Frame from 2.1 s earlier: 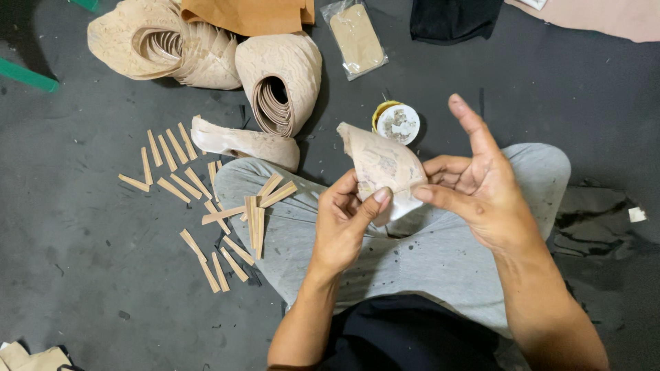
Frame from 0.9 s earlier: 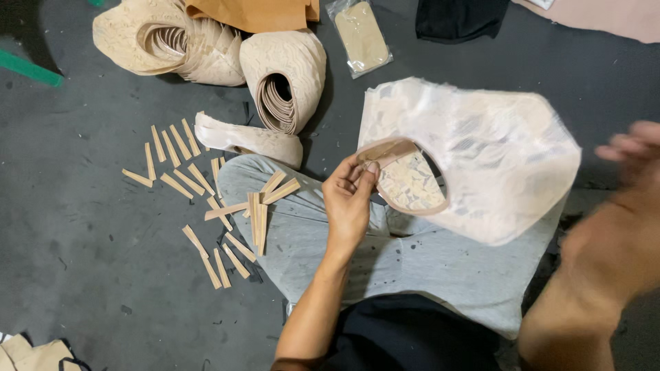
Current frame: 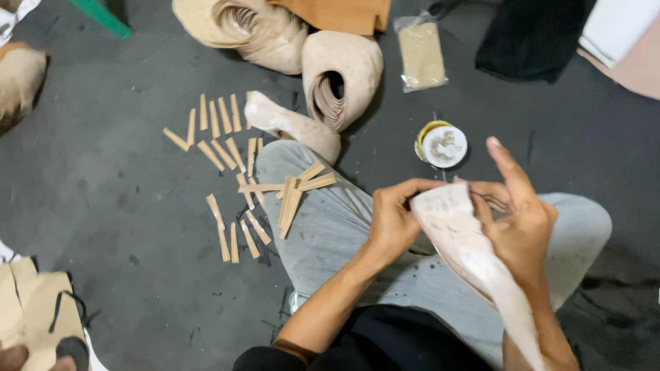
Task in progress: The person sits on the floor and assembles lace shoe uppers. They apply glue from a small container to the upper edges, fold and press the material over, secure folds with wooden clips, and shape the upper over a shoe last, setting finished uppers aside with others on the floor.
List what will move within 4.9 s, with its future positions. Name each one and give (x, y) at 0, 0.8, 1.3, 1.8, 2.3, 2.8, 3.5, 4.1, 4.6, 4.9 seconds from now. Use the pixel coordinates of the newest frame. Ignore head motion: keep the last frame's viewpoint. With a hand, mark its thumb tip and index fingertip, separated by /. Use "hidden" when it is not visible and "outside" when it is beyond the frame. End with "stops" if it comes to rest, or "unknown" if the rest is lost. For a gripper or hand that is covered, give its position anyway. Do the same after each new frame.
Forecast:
beige lace shoe upper: (469, 242) (467, 222) (627, 91) (603, 146) (556, 112) stops
nested beige lace shoe uppers: (293, 125) (293, 125) (293, 125) (293, 125) (302, 126) (329, 62) (323, 66) (328, 65) (338, 69) (342, 68)
beige lace shoe upper: hidden hidden hidden hidden hidden hidden hidden (327, 64) (340, 64) (347, 62)
left hand: (441, 202)/(443, 184) (421, 196)/(423, 173) (281, 115)/(279, 98) (274, 117)/(284, 87) (273, 108)/(284, 103) (320, 94)/(302, 62) (349, 136)/(327, 139) (332, 109)/(328, 100) (326, 102)/(337, 90) (330, 100)/(340, 91)
right hand: (468, 190)/(493, 139) (483, 172)/(512, 123) (628, 89)/(615, 59) (549, 150)/(607, 86) (441, 140)/(457, 84) (344, 29)/outside (332, 119)/(317, 64) (345, 83)/(351, 15) (353, 78)/(351, 13) (362, 70)/(354, 7)

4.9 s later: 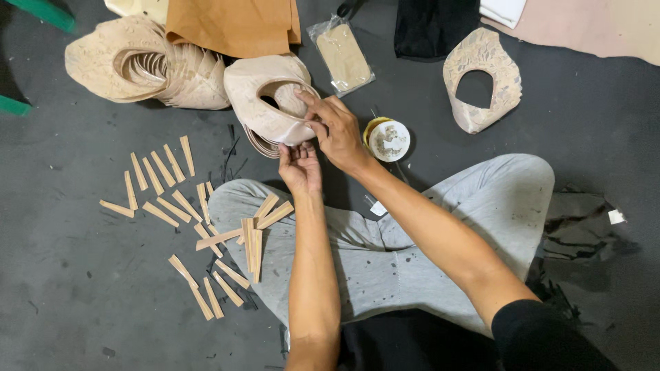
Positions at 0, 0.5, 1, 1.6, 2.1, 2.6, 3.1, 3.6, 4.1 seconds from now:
beige lace shoe upper: (270, 98) (344, 19) (296, 196) (167, 246) (184, 234) (171, 225) (262, 191) (240, 192) (309, 261)
tan tapered strip: hidden hidden hidden (265, 229) (297, 250) (332, 271) (336, 283) (366, 266) (387, 260)
tan tapered strip: hidden hidden hidden hidden (261, 239) (305, 252) (316, 245) (329, 238) hidden
left hand: (268, 129)/(277, 117) (271, 146)/(279, 132) (319, 221)/(307, 200) (204, 226)/(190, 217) (218, 223)/(208, 211) (188, 231)/(165, 226) (292, 213)/(281, 203) (250, 219)/(237, 204) (273, 274)/(281, 252)
right hand: (288, 101)/(259, 46) (355, 11)/outside (348, 201)/(388, 138) (278, 222)/(258, 182) (333, 260)/(292, 208) (365, 297)/(315, 238) (356, 298)/(330, 228) (396, 289)/(355, 220) (413, 269)/(390, 175)

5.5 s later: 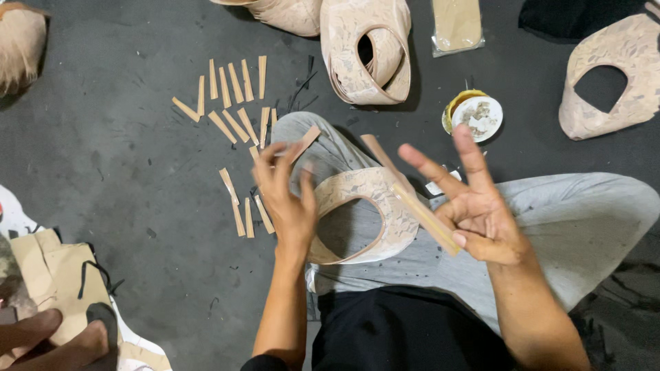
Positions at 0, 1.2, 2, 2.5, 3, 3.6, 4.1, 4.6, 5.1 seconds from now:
beige lace shoe upper: (361, 214) (361, 214) (361, 214) (361, 214) (361, 214) (394, 224) (431, 237) (428, 171) (432, 178)
tan tapered strip: (423, 211) (395, 164) (422, 163) (414, 154) (436, 149) (417, 171) (522, 168) (554, 147) (525, 133)
tan tapered strip: (384, 160) (398, 193) (357, 188) (310, 165) (289, 161) (297, 171) stops
left hand: (307, 167)/(299, 143) (390, 206)/(398, 183) (353, 201)/(358, 183) (304, 180)/(303, 171) (297, 177)/(286, 173) (352, 259)/(340, 227) (400, 233)/(412, 222) (436, 186)/(421, 152) (435, 188)/(429, 164)
right hand: (461, 242)/(462, 123) (409, 182)/(448, 127) (463, 151)/(538, 100) (454, 157)/(516, 106) (454, 165)/(476, 118) (418, 195)/(412, 164) (503, 187)/(511, 153) (521, 168)/(583, 94) (500, 155)/(571, 78)

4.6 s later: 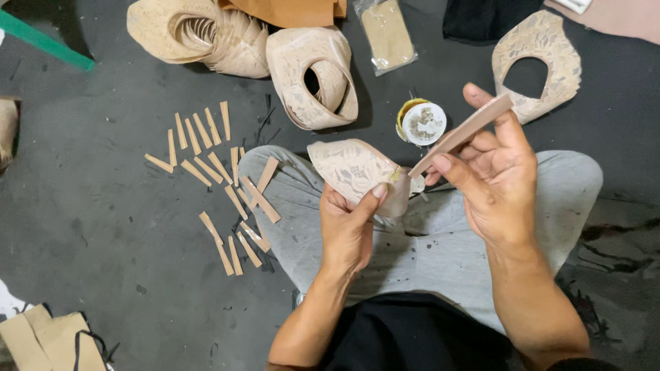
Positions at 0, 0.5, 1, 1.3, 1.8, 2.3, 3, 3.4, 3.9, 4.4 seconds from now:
beige lace shoe upper: (359, 175) (364, 180) (363, 183) (362, 183) (359, 185) (357, 184) (350, 183) (347, 177) (359, 168) (388, 144)
tan tapered strip: (461, 135) (434, 128) (434, 125) (427, 131) (423, 136) (419, 139) (420, 148) (407, 137) (388, 136) (401, 135)
left hand: (379, 187)/(362, 160) (379, 190)/(370, 169) (378, 192)/(365, 171) (378, 193)/(366, 173) (380, 195)/(367, 175) (381, 195)/(364, 175) (380, 189)/(366, 176) (373, 190)/(354, 172) (379, 173)/(364, 154) (380, 181)/(375, 152)
right hand: (438, 158)/(472, 88) (418, 150)/(458, 77) (418, 148)/(458, 72) (411, 156)/(451, 76) (409, 159)/(449, 77) (403, 163)/(445, 79) (399, 175)/(458, 81) (387, 165)/(447, 69) (388, 157)/(398, 102) (443, 142)/(429, 124)

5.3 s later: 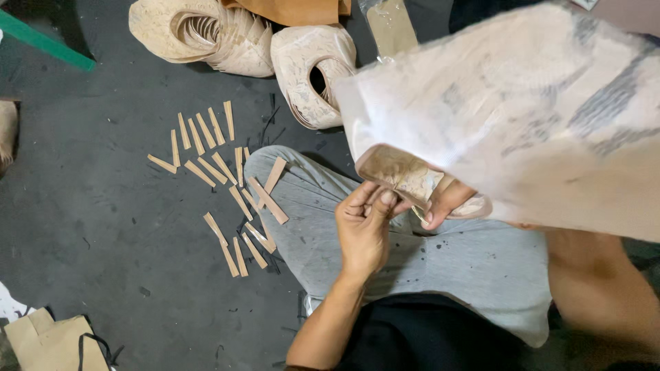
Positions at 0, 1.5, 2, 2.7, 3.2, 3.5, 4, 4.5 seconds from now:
beige lace shoe upper: (495, 129) (421, 259) (435, 228) (477, 192) (470, 201) (468, 201) (477, 177) (459, 217)
left hand: (389, 193)/(394, 177) (391, 187)/(397, 180) (389, 186)/(391, 183) (403, 185)/(400, 167) (403, 183)/(405, 173) (402, 185)/(403, 174) (416, 188)/(415, 174) (413, 190)/(415, 183)
right hand: (491, 210)/(454, 183) (445, 153)/(436, 105) (446, 155)/(429, 110) (429, 184)/(423, 139) (414, 164)/(414, 108) (419, 168)/(413, 108) (406, 182)/(404, 124) (424, 171)/(403, 120)

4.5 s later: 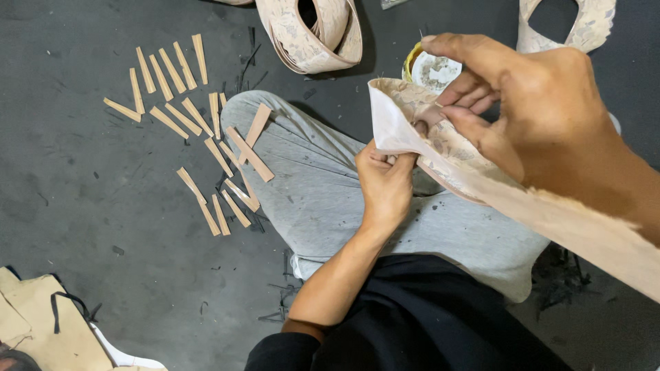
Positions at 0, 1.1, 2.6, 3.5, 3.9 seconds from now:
beige lace shoe upper: (474, 170) (495, 145) (452, 127) (449, 145) (453, 143)
left hand: (419, 140)/(422, 132) (424, 134)/(419, 118) (428, 143)/(437, 131) (431, 149)/(439, 142) (429, 144)/(426, 155)
right hand: (446, 113)/(430, 44) (446, 106)/(450, 27) (468, 151)/(500, 66) (472, 155)/(507, 68) (471, 161)/(522, 68)

